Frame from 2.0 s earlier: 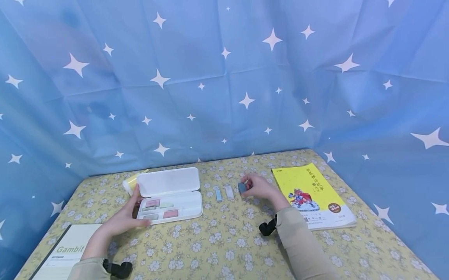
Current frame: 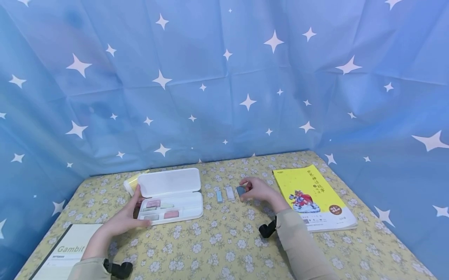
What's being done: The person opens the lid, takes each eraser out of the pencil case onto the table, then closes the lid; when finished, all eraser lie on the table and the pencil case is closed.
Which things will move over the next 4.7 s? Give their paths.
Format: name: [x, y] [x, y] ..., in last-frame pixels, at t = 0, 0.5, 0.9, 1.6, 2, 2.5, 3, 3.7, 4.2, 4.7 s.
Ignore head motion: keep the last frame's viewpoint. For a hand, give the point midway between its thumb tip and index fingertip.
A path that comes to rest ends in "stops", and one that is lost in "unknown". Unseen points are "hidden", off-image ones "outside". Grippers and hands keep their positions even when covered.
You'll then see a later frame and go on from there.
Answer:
pale green eraser: [168, 205] [168, 205] [168, 205] [168, 205] [168, 205] [168, 205] [168, 205] [167, 205] [169, 200] [176, 197]
right hand: [245, 192] [242, 186] [230, 185] [187, 194] [176, 199] [173, 202] [173, 204] [174, 204] [175, 200] [182, 197]

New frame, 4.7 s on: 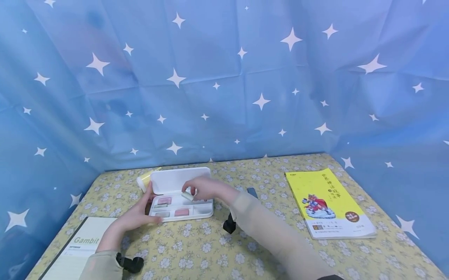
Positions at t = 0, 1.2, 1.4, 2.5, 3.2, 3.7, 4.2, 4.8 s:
pale green eraser: [187, 196] [221, 190] [231, 187] [261, 185] [263, 190] stops
right hand: [192, 196] [227, 190] [237, 188] [266, 186] [269, 191] [269, 192] [269, 193] [263, 183]

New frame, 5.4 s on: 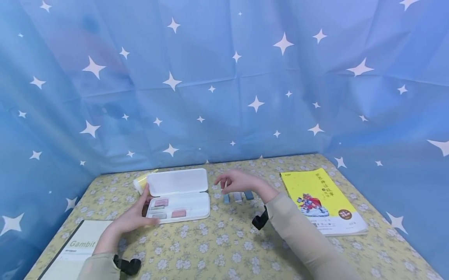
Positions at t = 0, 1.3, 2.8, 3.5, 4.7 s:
pink eraser: [179, 213] [179, 213] [176, 208] [185, 202] [219, 207]
right hand: [222, 189] [184, 212] [181, 208] [189, 203] [224, 209]

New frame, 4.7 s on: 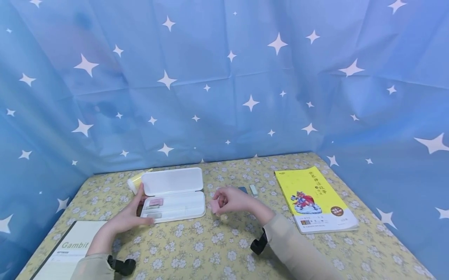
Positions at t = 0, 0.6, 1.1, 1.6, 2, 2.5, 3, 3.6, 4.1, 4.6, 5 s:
pink eraser: [215, 206] [220, 210] [223, 210] stops
right hand: [220, 208] [225, 213] [227, 213] [229, 214] [228, 214] [226, 203] [202, 197] [172, 203] [161, 211] [160, 214] [159, 215]

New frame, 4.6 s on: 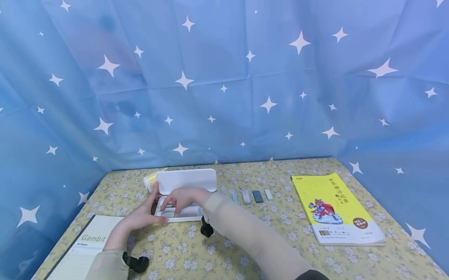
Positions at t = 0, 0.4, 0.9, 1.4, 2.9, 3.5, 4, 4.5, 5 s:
gray eraser: [167, 214] [167, 214] [167, 214] [174, 207] [214, 199] [238, 207] [247, 210] [250, 212] [250, 215]
right hand: [173, 214] [172, 215] [173, 215] [179, 207] [219, 199] [244, 208] [254, 212] [256, 214] [256, 216]

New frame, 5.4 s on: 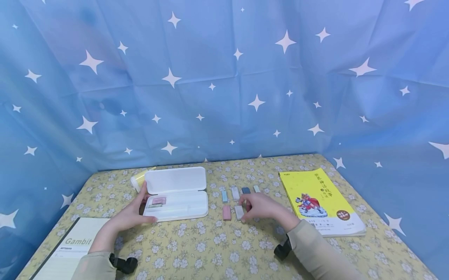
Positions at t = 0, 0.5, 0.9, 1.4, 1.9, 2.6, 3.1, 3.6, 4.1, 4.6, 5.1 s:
right hand: [245, 214] [246, 214] [246, 214] [246, 210] [224, 196] [181, 193] [168, 197] [165, 199] stops

